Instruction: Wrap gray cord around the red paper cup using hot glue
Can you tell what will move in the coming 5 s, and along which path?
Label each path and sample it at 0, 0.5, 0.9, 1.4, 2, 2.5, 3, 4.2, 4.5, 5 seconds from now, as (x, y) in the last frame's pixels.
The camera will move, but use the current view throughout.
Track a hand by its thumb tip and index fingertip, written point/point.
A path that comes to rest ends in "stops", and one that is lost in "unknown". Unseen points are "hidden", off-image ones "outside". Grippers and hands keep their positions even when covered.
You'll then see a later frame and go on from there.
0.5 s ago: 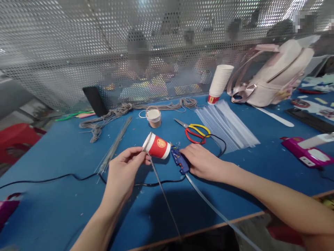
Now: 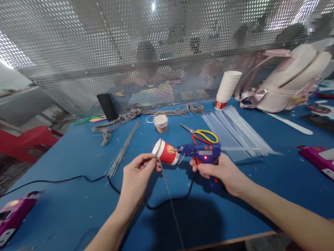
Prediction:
red and white paper cup: (166, 153) (172, 152) (173, 153) stops
blue hot glue gun: (202, 153) (195, 179) (194, 179) (194, 179) (194, 180) (195, 180) (194, 182) (197, 179) stops
left hand: (158, 158)/(157, 157) (165, 160)/(164, 159) (166, 161)/(165, 160) (167, 162)/(166, 161) (167, 162)/(167, 162) (166, 163)/(166, 162) stops
right hand: (197, 167)/(194, 163) (195, 187)/(192, 183) (193, 185)/(191, 183) (192, 184)/(193, 184) (192, 186)/(194, 186) (192, 184)/(194, 184) (193, 185)/(193, 184) (194, 184)/(196, 183) stops

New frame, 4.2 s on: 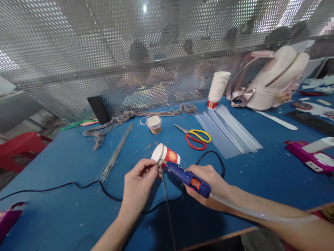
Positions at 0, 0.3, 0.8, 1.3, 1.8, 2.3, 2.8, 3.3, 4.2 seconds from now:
blue hot glue gun: (189, 179) (190, 179) (190, 179) (191, 178) (191, 179) (191, 179) (190, 181) (188, 183) (194, 173)
right hand: (187, 185)/(189, 184) (188, 184)/(190, 184) (187, 184)/(189, 183) (188, 184)/(190, 184) (188, 185)/(189, 185) (189, 185)/(192, 185) (187, 187)/(190, 186) (187, 188)/(189, 187) (190, 180)/(191, 177)

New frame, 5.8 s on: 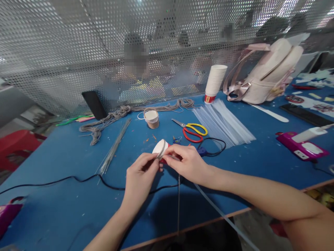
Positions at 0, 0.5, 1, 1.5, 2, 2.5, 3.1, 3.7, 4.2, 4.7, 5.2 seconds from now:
red and white paper cup: (162, 151) (165, 156) (166, 158) (167, 160) (167, 162) (166, 163) (167, 164) (164, 158) (166, 162) (162, 155) (162, 155)
single gray cord: (179, 195) (179, 194) (179, 193) (180, 193) (180, 192) (178, 192) (175, 192) (176, 193) (175, 194) (166, 194) (165, 192)
blue hot glue gun: (200, 151) (200, 151) (200, 151) (200, 151) (200, 151) (200, 151) (200, 151) (200, 151) (200, 151) (200, 151) (180, 155)
left hand: (160, 159)/(163, 157) (161, 162)/(164, 160) (161, 162)/(165, 162) (162, 161)/(164, 163) (161, 161)/(163, 164) (160, 162)/(162, 164) (161, 162)/(163, 164) (160, 161)/(162, 166) (161, 162)/(162, 167) (159, 160)/(159, 162) (153, 156)/(153, 158)
right hand: (166, 158)/(164, 161) (167, 156)/(167, 159) (167, 155)/(167, 159) (168, 156)/(167, 160) (168, 156)/(169, 159) (169, 156)/(169, 160) (169, 157)/(170, 160) (168, 157)/(169, 161) (167, 157)/(168, 160) (165, 168)/(164, 171) (188, 160)/(181, 154)

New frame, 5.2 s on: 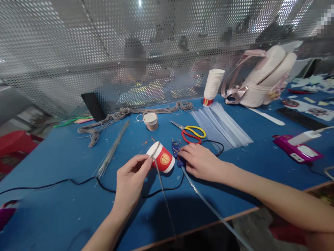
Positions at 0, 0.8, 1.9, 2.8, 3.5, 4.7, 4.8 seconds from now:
red and white paper cup: (161, 158) (161, 153) (161, 150) (162, 151) stops
blue hot glue gun: (179, 158) (204, 133) (187, 169) (188, 171) stops
left hand: (152, 159)/(152, 160) (152, 159)/(154, 157) (157, 161)/(159, 160) (157, 161)/(160, 161) (156, 161)/(159, 161) (156, 161)/(159, 164) (156, 161)/(158, 164)
right hand: (187, 163)/(179, 156) (203, 144)/(192, 135) (187, 175)/(184, 173) (189, 176)/(185, 173) (188, 175)/(185, 171) (191, 177)/(187, 175) (190, 177)/(186, 175)

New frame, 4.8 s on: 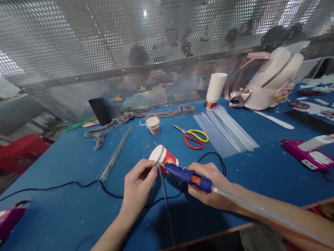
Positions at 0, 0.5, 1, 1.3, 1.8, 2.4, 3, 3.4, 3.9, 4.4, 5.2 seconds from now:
single gray cord: (166, 197) (165, 197) (166, 197) (166, 197) (166, 196) (165, 196) (165, 196) (166, 196) (165, 196) (165, 196) (159, 197)
blue hot glue gun: (189, 177) (190, 177) (192, 174) (193, 171) (193, 170) (195, 167) (194, 171) (194, 171) (195, 168) (195, 169) (186, 170)
left hand: (157, 166)/(159, 169) (157, 166)/(160, 169) (157, 166)/(160, 169) (156, 167)/(159, 171) (156, 167)/(158, 172) (155, 168)/(158, 173) (155, 167)/(158, 172) (155, 169)/(158, 172) (155, 169)/(158, 172) (154, 169)/(158, 172) (147, 163)/(149, 165)
right hand: (192, 183)/(188, 181) (191, 183)/(188, 180) (194, 179)/(190, 178) (195, 176)/(191, 176) (195, 177)/(194, 177) (197, 176)/(196, 176) (197, 179)/(196, 179) (196, 179)/(196, 179) (198, 178)/(197, 178) (197, 178)/(198, 178) (194, 169)/(189, 166)

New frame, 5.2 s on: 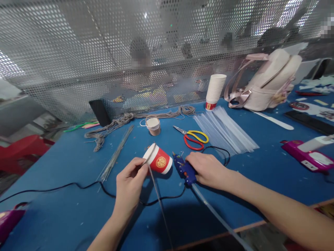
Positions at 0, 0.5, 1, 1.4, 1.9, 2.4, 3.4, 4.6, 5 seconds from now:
red and white paper cup: (158, 160) (157, 159) (155, 157) (157, 161) (162, 170) (163, 173) (165, 175) (164, 163) (160, 155)
single gray cord: (159, 198) (161, 201) (162, 205) (186, 205) (188, 205) stops
blue hot glue gun: (186, 171) (187, 173) (206, 164) stops
left hand: (147, 164)/(149, 166) (149, 166)/(152, 169) (149, 168)/(152, 171) (154, 168)/(156, 172) (155, 170)/(158, 174) (155, 170)/(157, 177) (154, 169)/(156, 178) (155, 170)/(160, 158) (160, 166)/(164, 162)
right hand: (194, 170)/(189, 167) (198, 173)/(189, 169) (151, 192)/(155, 179) (163, 166)/(160, 170) (164, 162)/(164, 169) (164, 163)/(166, 169) (166, 162)/(164, 163) (165, 162)/(163, 165) (164, 162)/(161, 163)

